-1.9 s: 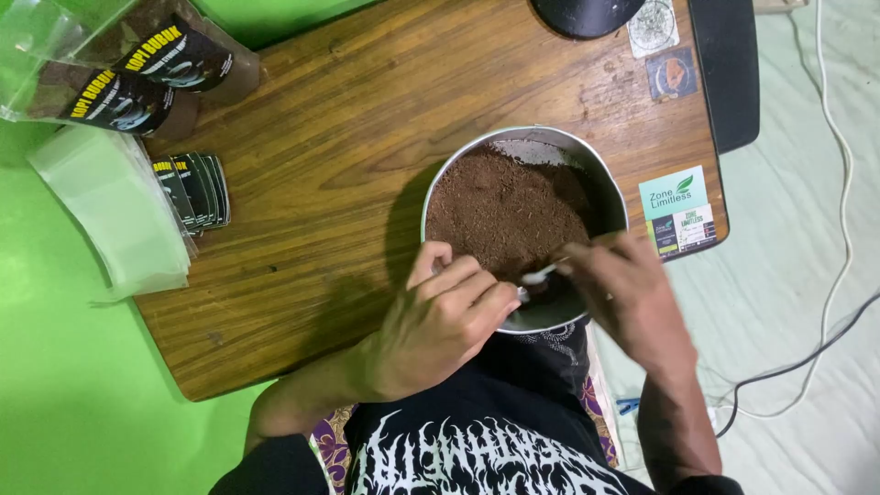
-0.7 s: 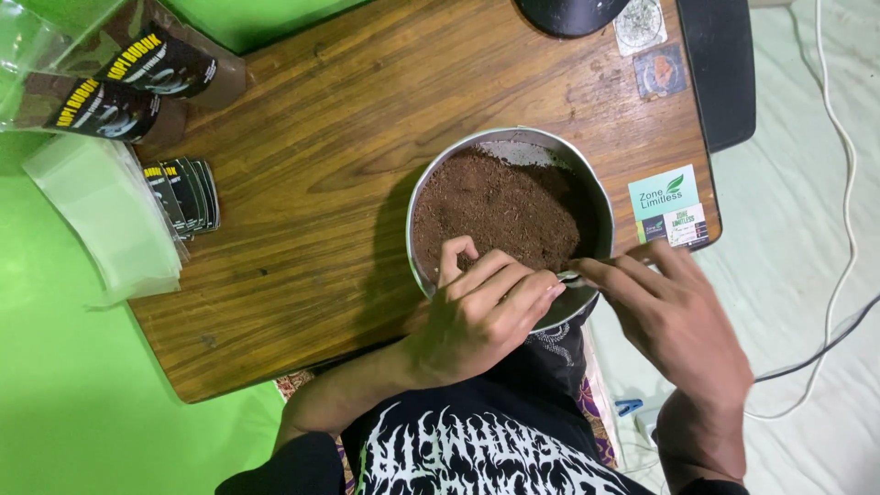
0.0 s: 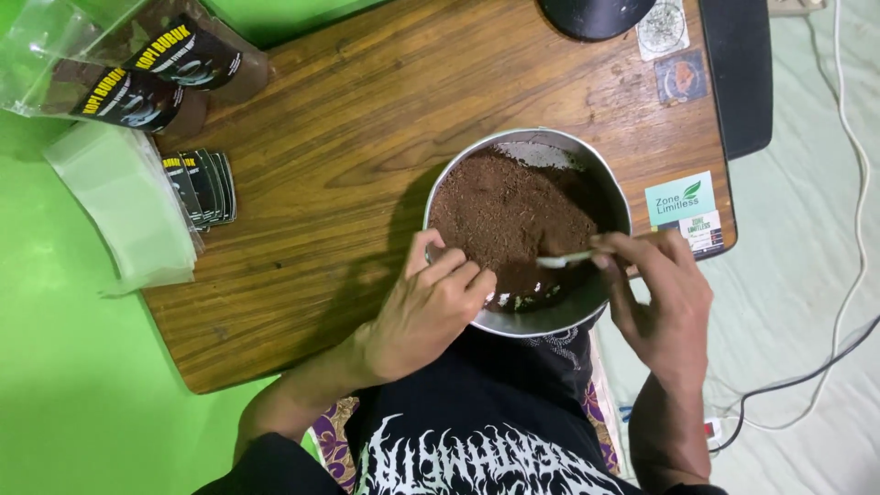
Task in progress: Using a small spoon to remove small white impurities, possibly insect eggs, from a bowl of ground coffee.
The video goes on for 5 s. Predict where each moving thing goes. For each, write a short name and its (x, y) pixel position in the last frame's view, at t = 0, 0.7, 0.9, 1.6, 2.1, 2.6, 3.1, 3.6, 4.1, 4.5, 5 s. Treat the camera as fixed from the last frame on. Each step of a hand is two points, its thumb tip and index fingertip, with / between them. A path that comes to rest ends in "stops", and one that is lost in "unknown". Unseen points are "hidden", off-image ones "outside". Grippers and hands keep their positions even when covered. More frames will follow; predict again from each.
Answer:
small white plastic spoon: (571, 258) (514, 280) (543, 257) (531, 289) (551, 286) (556, 282) (546, 283) (544, 281) (550, 285) (557, 252) (550, 238)
small white plastic spoon: (527, 284) (483, 276) (482, 279) (481, 289) (480, 293) (477, 280) (497, 283) (495, 273) (485, 266) (507, 273) (499, 257)
left hand: (484, 286)/(476, 291) (474, 280)/(468, 279) (479, 282)/(473, 284) (496, 286)/(504, 281) (507, 287)/(512, 270) (504, 294)/(509, 280) (497, 308)/(505, 295) (481, 300)/(499, 288) (466, 281)/(472, 280) (505, 266)/(513, 261) (495, 240)/(504, 242)
right hand: (599, 255)/(590, 240) (535, 277)/(528, 264) (571, 258)/(569, 238) (533, 317)/(535, 298) (556, 293)/(561, 274) (561, 282)/(564, 268) (551, 286)/(550, 271) (553, 283)/(553, 268) (561, 291)/(559, 276) (572, 261)/(569, 251) (585, 259)/(570, 251)

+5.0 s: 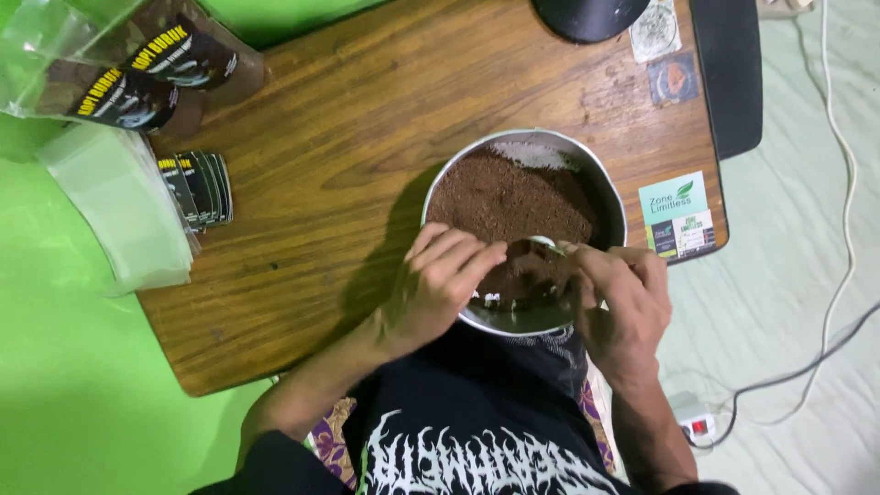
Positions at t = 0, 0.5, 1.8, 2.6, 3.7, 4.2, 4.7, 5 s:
small white plastic spoon: (551, 245) (549, 247) (529, 262) (568, 238) (592, 239) (553, 256) (523, 278) (531, 274)
small white plastic spoon: (501, 263) (493, 245) hidden (544, 233) (555, 236) (517, 245) (479, 254) (504, 265)
left hand: (498, 246)/(507, 248) (496, 257)/(505, 258) (480, 256)/(493, 254) (537, 244)/(551, 241) (543, 252)/(564, 248) (509, 273)/(514, 254) (478, 265)/(486, 257) (497, 271)/(506, 275)
right hand: (586, 265)/(571, 257) (578, 272)/(566, 262) (548, 300)/(541, 285) (587, 258)/(575, 253) (606, 265)/(598, 256) (568, 283)/(568, 277) (537, 309)/(538, 310) (549, 309)/(538, 292)

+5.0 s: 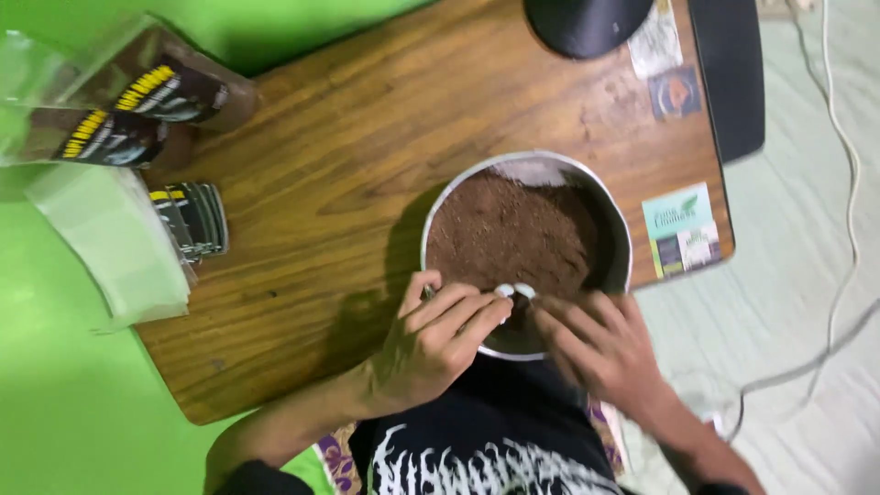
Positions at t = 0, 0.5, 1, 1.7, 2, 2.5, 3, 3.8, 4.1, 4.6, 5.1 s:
small white plastic spoon: (529, 294) (563, 298) (592, 291) (551, 284) (509, 275) (526, 280) (585, 236) (556, 254) (557, 280) (593, 249) (541, 252)
small white plastic spoon: (502, 292) (525, 296) (516, 286) (505, 273) (490, 277) (466, 246) (477, 239) (488, 301) (462, 262) (460, 228) (486, 255)
left hand: (495, 298)/(505, 302) (523, 304)/(530, 307) (535, 291)/(546, 296) (501, 286)/(510, 280) (482, 288)/(493, 292) (468, 263)/(476, 266) (470, 256)/(479, 255) (476, 315)/(488, 317) (456, 274)/(465, 274) (458, 243)/(461, 235) (473, 272)/(484, 266)
right hand: (550, 330)/(538, 313) (578, 334)/(580, 317) (612, 320)/(600, 317) (576, 317)/(567, 310) (529, 303)/(532, 312) (559, 320)/(542, 310) (618, 269)/(598, 247) (582, 268)/(575, 265) (598, 303)/(588, 299) (617, 258)/(619, 258) (577, 274)/(565, 270)

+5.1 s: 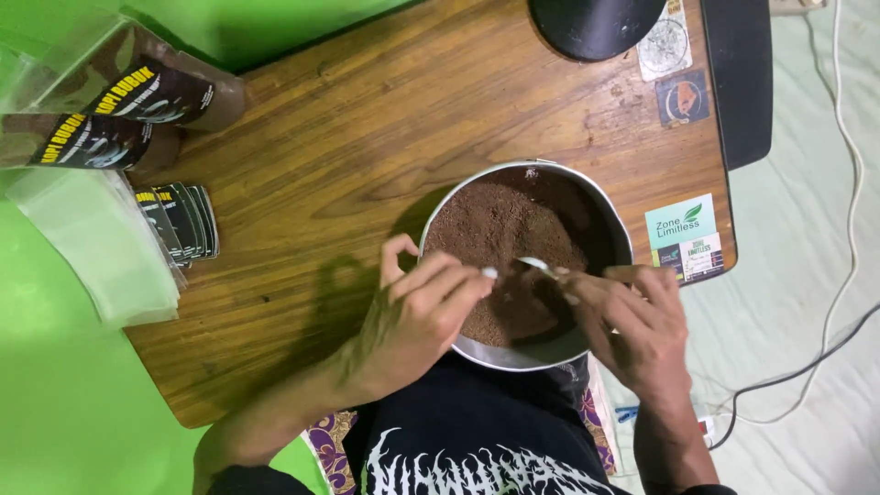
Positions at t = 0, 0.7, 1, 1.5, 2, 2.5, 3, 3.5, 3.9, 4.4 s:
small white plastic spoon: (545, 268) (536, 283) (523, 347) (524, 335) (581, 285) (568, 236) (558, 250) (555, 269) (536, 266) (460, 279)
small white plastic spoon: (488, 272) (481, 247) (484, 342) (488, 317) (497, 312) (506, 306) (513, 241) (497, 232) (489, 258) (411, 282)
metal bowl of ground coffee: (525, 265) (525, 265) (525, 265) (525, 265) (525, 265) (525, 265) (525, 265) (525, 265) (525, 265) (455, 290)
left hand: (475, 289)/(486, 285) (474, 265)/(483, 260) (469, 350)/(483, 343) (479, 332)/(492, 320) (460, 308)/(467, 298) (501, 319)/(506, 316) (498, 264)/(509, 256) (485, 257)/(497, 246) (467, 268)/(480, 261) (401, 296)/(403, 292)
right hand: (581, 293)/(570, 289) (568, 306)/(558, 311) (549, 368)/(544, 354) (556, 352)/(558, 350) (616, 296)/(616, 289) (601, 251)/(590, 250) (601, 268)/(587, 263) (590, 292)/(574, 287) (569, 273)/(561, 270) (490, 284)/(486, 272)

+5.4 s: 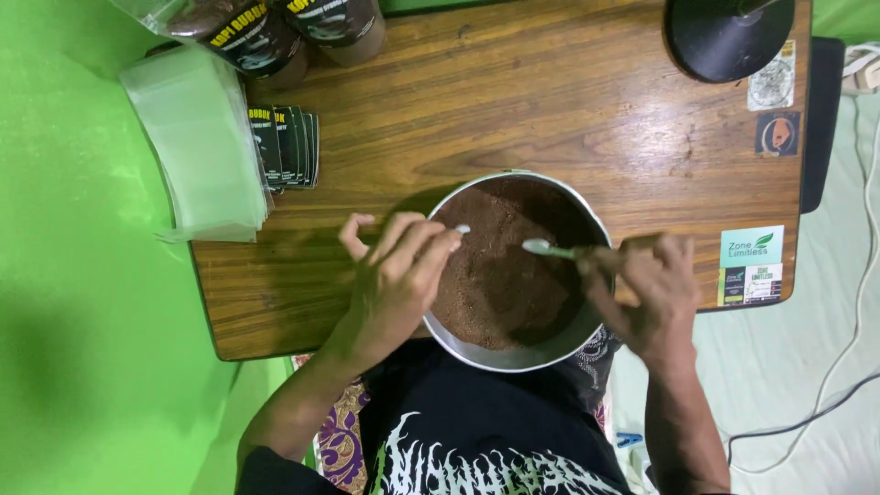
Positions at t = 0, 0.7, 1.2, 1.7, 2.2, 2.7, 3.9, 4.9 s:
small white plastic spoon: (554, 250) (544, 279) (554, 234) (582, 243) (583, 251) (562, 284) (542, 280) (547, 281)
small white plastic spoon: (461, 230) (489, 298) (494, 289) (497, 300) (497, 321) (491, 296) (483, 270) (477, 304)
left hand: (457, 243)/(453, 237) (482, 311)/(492, 306) (490, 297)/(495, 295) (495, 300)/(501, 302) (497, 321)/(501, 312) (489, 298)/(496, 289) (481, 276)/(479, 276) (473, 310)/(475, 301)
right hand: (588, 263)/(588, 260) (570, 296)/(586, 311) (588, 249)/(583, 244) (615, 267)/(608, 262) (606, 281)/(611, 268) (579, 310)/(578, 295) (556, 278)/(568, 282) (568, 300)/(564, 279)

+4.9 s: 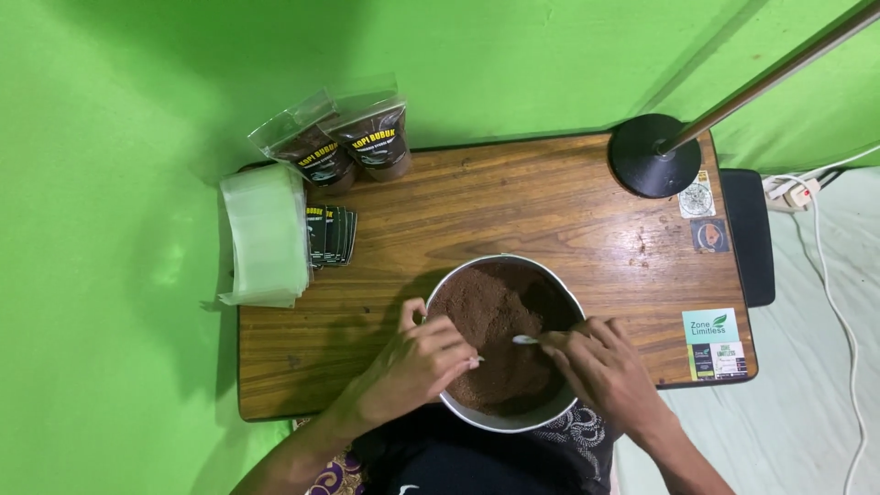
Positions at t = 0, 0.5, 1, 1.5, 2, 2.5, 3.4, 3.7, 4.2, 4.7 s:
small white plastic spoon: (533, 341) (520, 295) (511, 389) (487, 381) (498, 346) (523, 327) (532, 292) (517, 328) (527, 363) (551, 327)
small white plastic spoon: (476, 360) (472, 363) (467, 360) (463, 355) (470, 351) (479, 369) (464, 317) (459, 300) (474, 365) (501, 333)
left hand: (473, 366)/(474, 358) (470, 361)/(466, 359) (467, 368)/(470, 360) (461, 353)/(468, 352) (468, 348)/(474, 345) (475, 366)/(476, 368) (470, 332)/(466, 329) (454, 311)/(454, 303) (469, 365)/(472, 361) (499, 329)/(496, 333)
right hand: (552, 358)/(547, 339) (541, 305)/(540, 300) (528, 403)/(524, 395) (499, 381)/(505, 377) (519, 375)/(513, 356) (545, 341)/(542, 320) (557, 307)/(557, 299) (545, 351)/(547, 345) (546, 392)/(546, 381) (568, 355)/(569, 343)

